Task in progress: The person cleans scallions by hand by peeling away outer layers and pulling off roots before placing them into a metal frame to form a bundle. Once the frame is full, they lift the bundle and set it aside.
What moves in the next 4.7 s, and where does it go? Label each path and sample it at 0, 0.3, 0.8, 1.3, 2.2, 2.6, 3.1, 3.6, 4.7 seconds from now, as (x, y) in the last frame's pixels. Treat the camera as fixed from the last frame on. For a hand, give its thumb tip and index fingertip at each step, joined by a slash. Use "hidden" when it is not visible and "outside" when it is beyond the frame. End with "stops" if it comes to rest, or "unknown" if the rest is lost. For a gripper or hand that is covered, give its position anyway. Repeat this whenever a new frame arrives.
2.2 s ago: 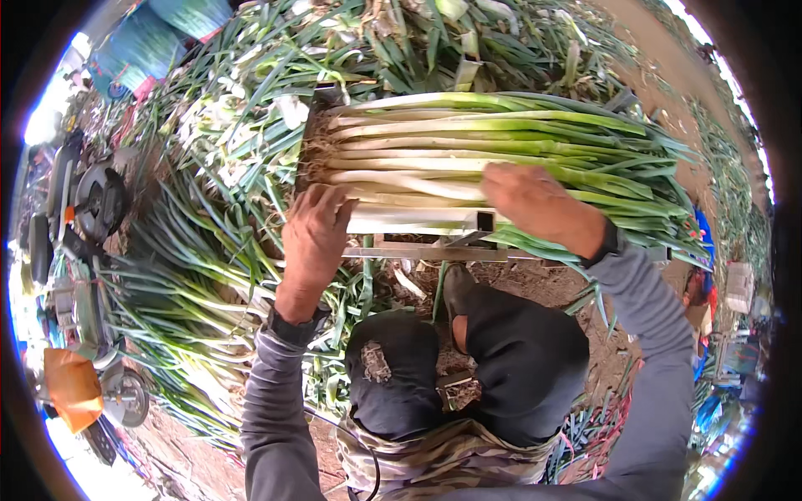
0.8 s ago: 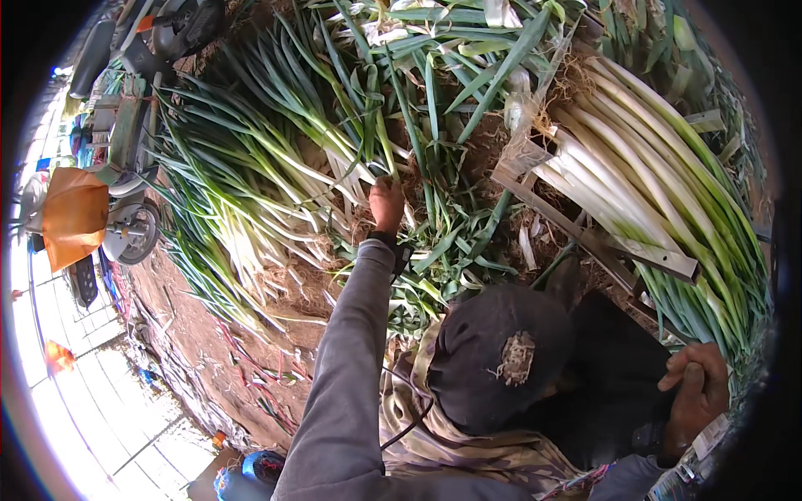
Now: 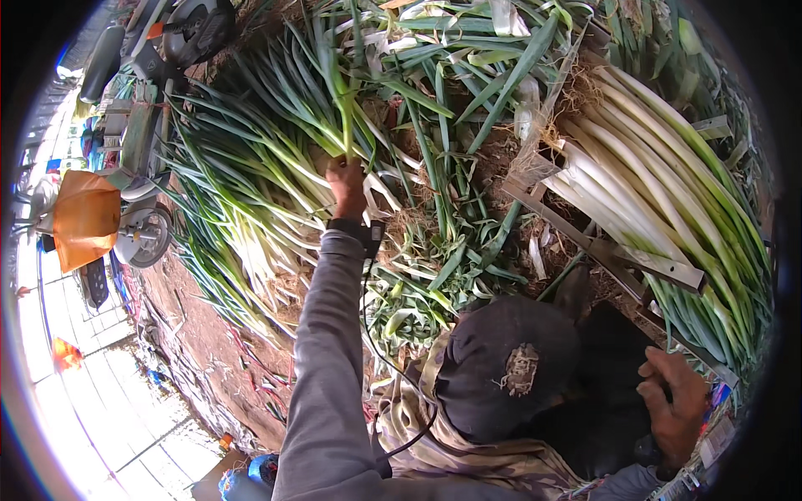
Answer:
pair of scallions: (345, 119) (331, 134) (314, 132) (338, 126) (112, 163) (42, 308) (81, 281) (74, 288) (56, 251)
left hand: (358, 158)/(353, 155) (343, 154)/(339, 153) (355, 158)/(350, 144) (380, 163)/(384, 135) (123, 146)/(151, 73) (48, 242)/(54, 134) (116, 178)/(134, 108) (99, 209)/(107, 114) (53, 187)/(81, 166)
right hand: (643, 391)/(655, 352) (636, 398)/(642, 354) (610, 411)/(630, 360) (606, 414)/(627, 375) (565, 459)/(596, 394) (415, 470)/(402, 395) (372, 434)/(389, 398) (310, 440)/(318, 416) (439, 361)/(437, 357)

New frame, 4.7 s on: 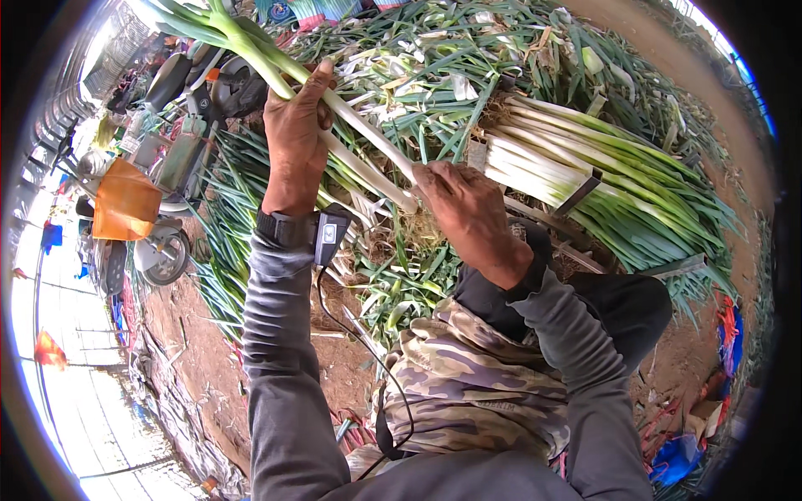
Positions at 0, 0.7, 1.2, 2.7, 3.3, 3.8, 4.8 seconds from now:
pair of scallions: (294, 83) (251, 96) (260, 99) (392, 117) (381, 187) (337, 152) (610, 128)
left hand: (325, 65)/(316, 72) (281, 78)/(274, 79) (268, 82)/(281, 81) (376, 215)/(381, 194) (342, 195)/(370, 159) (271, 165)/(289, 129) (531, 98)/(544, 89)
right hand: (426, 192)/(424, 168) (447, 187)/(458, 162) (407, 228)/(411, 248) (441, 143)/(417, 102) (455, 201)/(423, 138) (472, 133)/(442, 93) (691, 182)/(687, 145)

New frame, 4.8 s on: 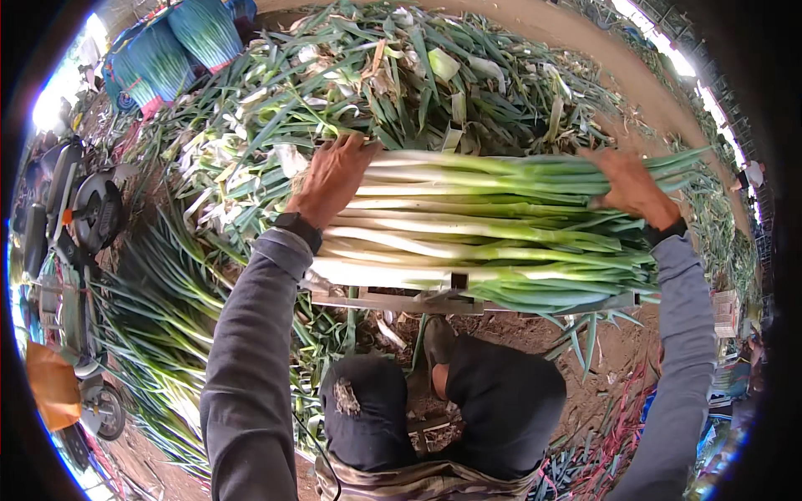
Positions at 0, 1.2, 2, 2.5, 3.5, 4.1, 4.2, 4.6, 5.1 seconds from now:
pair of scallions: (476, 169) (471, 175) (483, 183) (497, 182) (468, 179) (481, 179) (489, 183) (493, 178) (457, 182)
left hand: (360, 165)/(374, 145) (360, 184)/(366, 167) (360, 189)/(364, 172) (356, 189)/(363, 169) (356, 188)/(366, 174) (354, 190)/(364, 175) (355, 189)/(364, 173) (359, 191)/(366, 176) (363, 191)/(370, 174)
right hand: (603, 196)/(591, 149) (500, 197)/(499, 186) (515, 196)/(524, 178) (543, 181)/(551, 174) (577, 203)/(577, 199) (613, 177)/(611, 182) (651, 172)/(652, 170) (590, 180)/(584, 174) (586, 203)/(580, 194)

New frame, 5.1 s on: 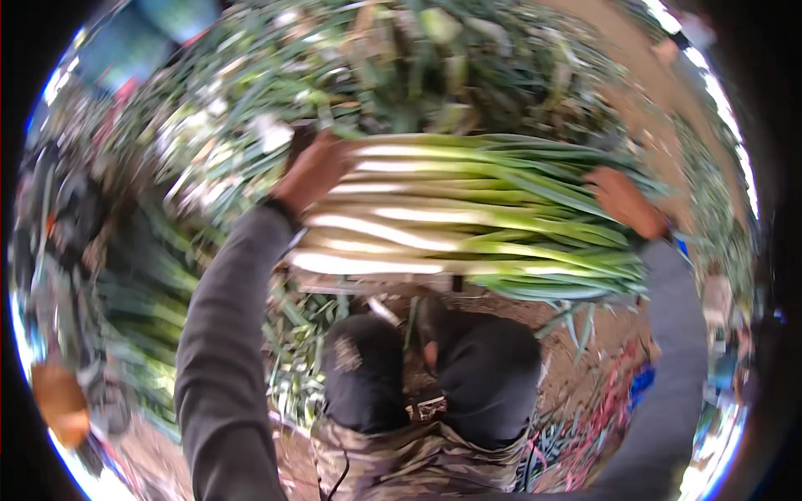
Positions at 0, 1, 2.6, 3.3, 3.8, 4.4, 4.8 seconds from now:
handful of scallions: hidden hidden (183, 376) (177, 369) (177, 368) (172, 370) (162, 366)
left hand: (352, 166)/(359, 147) (233, 370)/(236, 370) (214, 398)/(211, 400) (204, 405)/(200, 405) (209, 401)/(194, 401) (206, 394)/(205, 398) (182, 402)/(181, 402)
right hand: (595, 188)/(590, 177) (515, 287)/(504, 260) (474, 298)/(451, 269) (465, 309)/(445, 280) (470, 314)/(451, 289) (466, 320)/(444, 293) (454, 330)/(431, 300)

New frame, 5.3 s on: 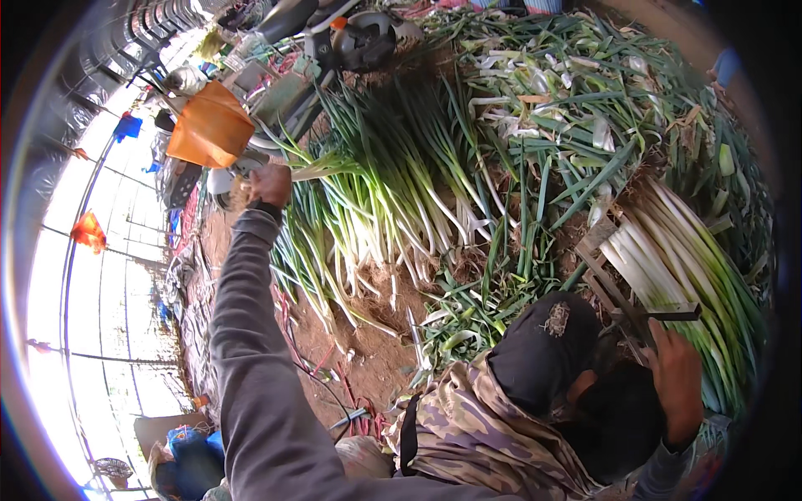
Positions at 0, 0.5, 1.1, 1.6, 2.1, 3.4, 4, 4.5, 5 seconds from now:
handful of scallions: (328, 165) (306, 138) (277, 221) (359, 356) (497, 261) (525, 268) (560, 289) (685, 342) (729, 282)
left hand: (280, 178)/(279, 180) (215, 124)/(223, 117) (223, 180)/(229, 174) (282, 98)/(315, 49) unknown
right hand: (652, 357)/(658, 323) (645, 365)/(655, 334) (622, 335)/(627, 288) (393, 265)/(421, 93) (478, 164)/(487, 108) (559, 250)/(549, 182) (482, 259)/(548, 117) (549, 188)/(576, 151) unknown

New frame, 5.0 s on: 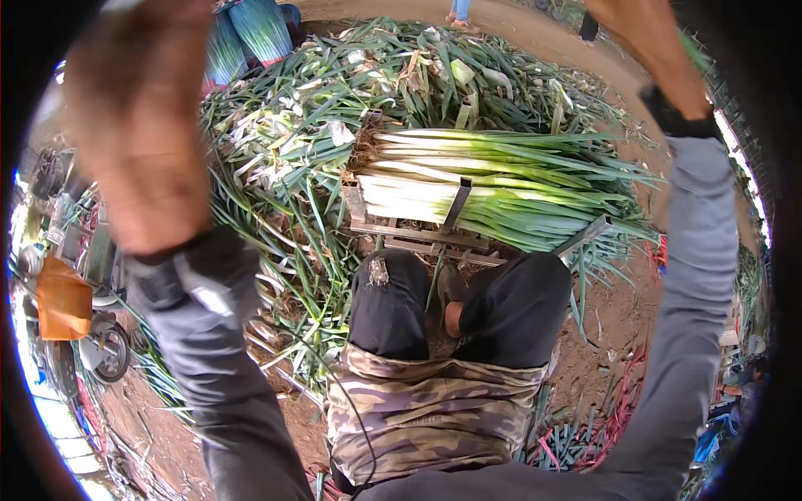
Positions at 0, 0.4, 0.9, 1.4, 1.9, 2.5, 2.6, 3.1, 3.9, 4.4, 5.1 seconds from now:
handful of scallions: (426, 135) (476, 132) (463, 161) (458, 161) (470, 155) (490, 150) (490, 150) (490, 150) hidden hidden hidden
single thin scallion: (297, 347) (297, 347) (297, 347) (297, 347) (297, 347) (297, 347) (297, 347) (297, 347) (297, 347) (304, 352) (281, 286)
right hand: outside (526, 145)/(517, 128) (497, 168)/(486, 154) (491, 170)/(480, 159) (517, 164)/(510, 139) (512, 175)/(522, 148) (514, 180)/(525, 154) (523, 156)/(532, 139) (550, 144)/(541, 132) (487, 188)/(475, 170) (445, 213)/(429, 193)

